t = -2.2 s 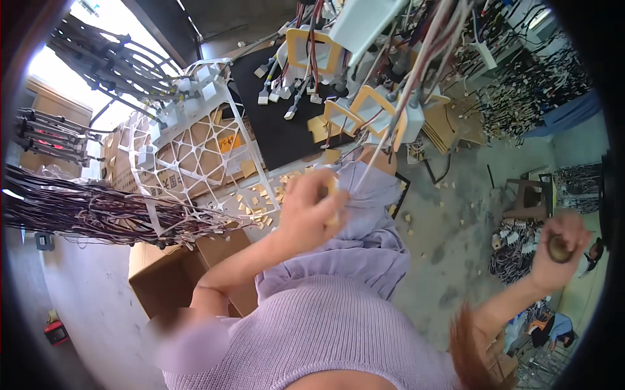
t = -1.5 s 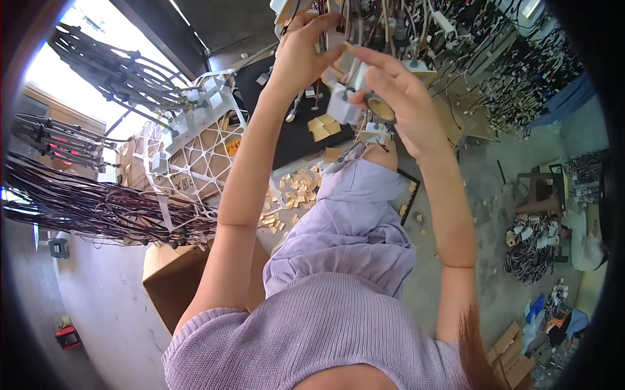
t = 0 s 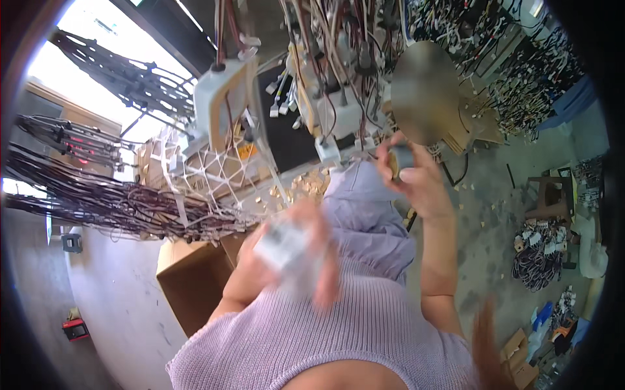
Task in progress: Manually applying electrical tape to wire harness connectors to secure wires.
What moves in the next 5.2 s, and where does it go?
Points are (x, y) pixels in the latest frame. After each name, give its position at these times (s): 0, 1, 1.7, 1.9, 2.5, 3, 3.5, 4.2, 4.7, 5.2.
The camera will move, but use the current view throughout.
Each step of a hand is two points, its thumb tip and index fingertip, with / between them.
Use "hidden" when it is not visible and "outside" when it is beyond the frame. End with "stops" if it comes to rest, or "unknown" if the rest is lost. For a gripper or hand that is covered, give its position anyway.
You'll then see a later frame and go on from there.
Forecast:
grey electrical tape roll: (400, 162) (397, 167) (371, 143) (370, 138) (407, 146) (371, 137) (404, 149) (390, 150) (401, 154) (395, 159)
white wired connector housing: (286, 252) (364, 147) (359, 202) (355, 202) (368, 171) (371, 180) (355, 167) (355, 156) (353, 198) (365, 197)
left hand: (282, 221)/(328, 190) (372, 165)/(370, 118) (347, 198)/(384, 247) (345, 201)/(375, 249) (380, 184)/(389, 184) (375, 160)/(389, 178) (363, 170)/(380, 175) (376, 164)/(372, 154) (365, 186)/(390, 182) (378, 172)/(386, 188)
right hand: (410, 165)/(394, 142) (388, 209)/(385, 148) (390, 166)/(348, 127) (386, 164)/(366, 158) (413, 163)/(393, 143) (386, 187)/(372, 161) (391, 173)/(382, 142) (400, 166)/(385, 141) (390, 189)/(387, 159) (388, 185)/(372, 139)

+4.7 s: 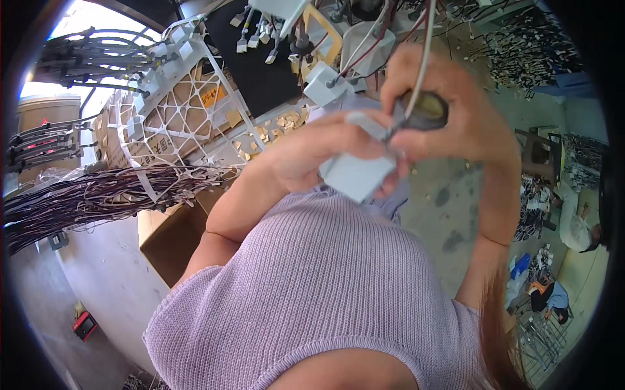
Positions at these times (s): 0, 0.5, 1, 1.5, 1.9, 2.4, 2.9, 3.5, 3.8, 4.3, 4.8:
grey electrical tape roll: (422, 110) (413, 116) (369, 117) (404, 123) (445, 166) (573, 180) (420, 40) (516, 73) (529, 81) (514, 57) outside
white wired connector housing: (357, 164) (370, 159) (376, 172) (341, 127) (360, 159) (454, 202) hidden hidden hidden hidden hidden
white wired connector housing: (283, 10) (283, 10) (283, 10) (283, 10) (283, 10) (283, 10) (347, 14) (440, 133) (423, 34) (430, 24) (444, 40)
left hand: (375, 152)/(403, 143) (389, 130)/(395, 146) (379, 143)/(392, 132) (367, 132)/(366, 128) (373, 182)/(384, 171) (301, 197)/(280, 73) (363, 11)/outside (459, 227)/(503, 92) (463, 72)/(459, 6) (437, 49)/outside (476, 84)/(493, 34)
right hand: (406, 155)/(400, 113) (405, 151)/(381, 84) (363, 143)/(350, 93) (388, 140)/(394, 125) (422, 184)/(429, 183) unknown

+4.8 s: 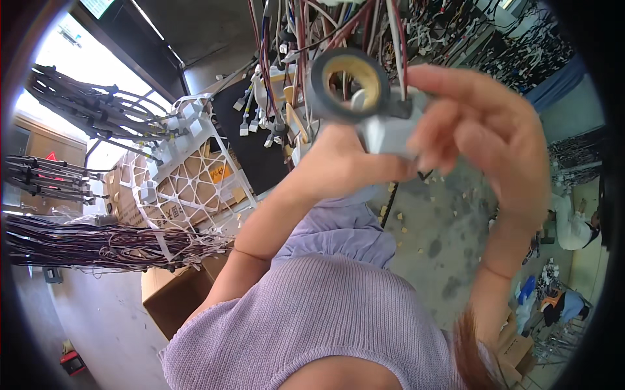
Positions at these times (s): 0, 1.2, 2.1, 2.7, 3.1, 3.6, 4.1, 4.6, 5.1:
grey electrical tape roll: (349, 86) (363, 120) (405, 110) (409, 80) (435, 98) (507, 135) (558, 177) (586, 212) (285, 171)
white wired connector housing: (393, 129) hidden (384, 169) (390, 148) (377, 156) (395, 184) (409, 163) (342, 101) (342, 101)
left hand: (410, 163)/(423, 117) (388, 131)/(379, 88) (353, 86)/(422, 150) (418, 170)/(416, 136) (404, 126)/(409, 138) (427, 142)/(434, 169) (404, 169)/(403, 164) (273, 134)/(235, 92) (236, 141)/(225, 124)
right hand: (459, 139)/(413, 63) (432, 167)/(391, 111) (416, 171)/(395, 75) (403, 131)/(385, 53) (436, 141)/(413, 95) (401, 115)/(394, 96) (450, 163)/(458, 176) unknown

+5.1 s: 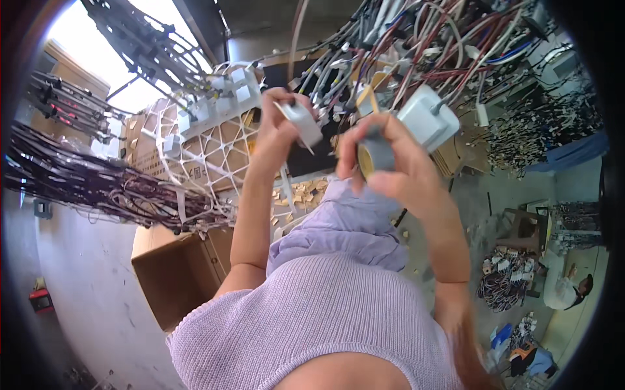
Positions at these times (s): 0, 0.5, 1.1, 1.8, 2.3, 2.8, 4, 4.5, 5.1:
grey electrical tape roll: (375, 159) (380, 157) (380, 184) (369, 172) (388, 153) (351, 142) (361, 141) (355, 149) hidden
white wired connector housing: (301, 123) (341, 173) (345, 170) (351, 228) (349, 178) (344, 188) (358, 172) (345, 196) (439, 206)
left hand: (305, 116)/(293, 97) (363, 198)/(351, 130) (356, 186)/(359, 129) (340, 228)/(375, 267) (360, 191)/(376, 192) (328, 132)/(378, 184) (376, 177)/(376, 168) (363, 172)/(368, 181) (373, 236)/(377, 234)
right hand: (376, 181)/(358, 138) (367, 184)/(378, 134) (379, 214)/(360, 160) (383, 199)/(350, 179) (388, 169)/(374, 154) (369, 175)/(355, 117) (374, 157)/(374, 118) (378, 177)/(374, 153) (400, 252)/(406, 252)

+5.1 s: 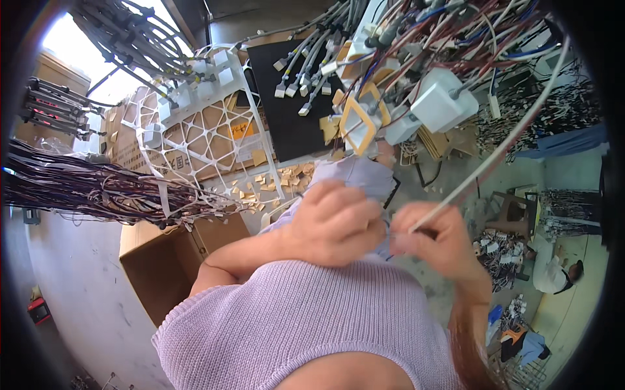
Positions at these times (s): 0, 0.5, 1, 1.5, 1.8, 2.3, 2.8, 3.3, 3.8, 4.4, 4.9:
grey electrical tape roll: hidden hidden (429, 115) (461, 115) (485, 113) (468, 114) (482, 191) (458, 200) (443, 203) (436, 177) (462, 190)
white wired connector housing: (445, 195) (532, 209) hidden hidden hidden hidden hidden hidden hidden hidden hidden
white wired connector housing: hidden hidden hidden (412, 68) (402, 80) (453, 254) (446, 193) (444, 183) (449, 154) (447, 250) (428, 181)
left hand: (370, 224)/(375, 223) (361, 88)/(365, 53) (379, 80)/(366, 38) (407, 73)/(413, 58) (396, 89)/(384, 76) (356, 286)/(391, 228) (421, 210)/(444, 145) (411, 193)/(447, 143) (432, 175)/(448, 122) (391, 244)/(434, 280) (413, 214)/(432, 194)
right hand: (400, 241)/(405, 241) (536, 288)/(514, 288) (442, 84)/(424, 67) (483, 86)/(451, 64) (506, 91)/(477, 67) (477, 88)/(465, 99) (466, 216)/(486, 164) (446, 226)/(460, 178) (464, 253)/(470, 153) (450, 209)/(440, 195) (459, 212)/(452, 177)

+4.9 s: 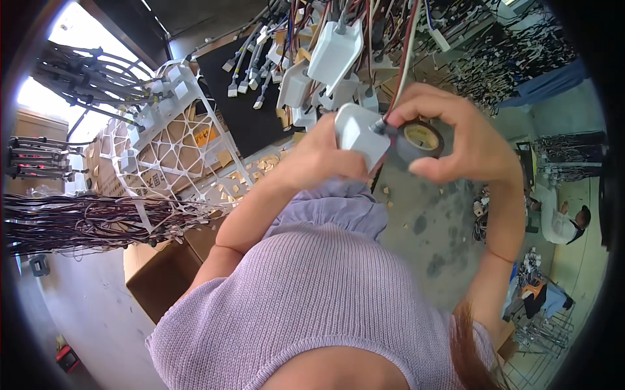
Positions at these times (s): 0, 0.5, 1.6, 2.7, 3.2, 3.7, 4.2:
grey electrical tape roll: (419, 141) (394, 124) (400, 136) (398, 119) (390, 112) (383, 104) (375, 98)
white wired connector housing: (361, 136) (373, 179) (373, 191) (373, 189) (427, 172) (495, 150) hidden
left hand: (365, 179)/(388, 154) (356, 104)/(409, 159) (380, 125)/(409, 202) (388, 162)/(395, 171) (362, 162)/(360, 163) (285, 104)/(279, 71) (292, 46)/(291, 32)
right hand: (422, 167)/(404, 130) (399, 161)/(384, 87) (415, 186)/(382, 133) (382, 137)/(373, 98) (400, 171)/(406, 171) (380, 200)/(358, 157) (372, 57)/(383, 18)

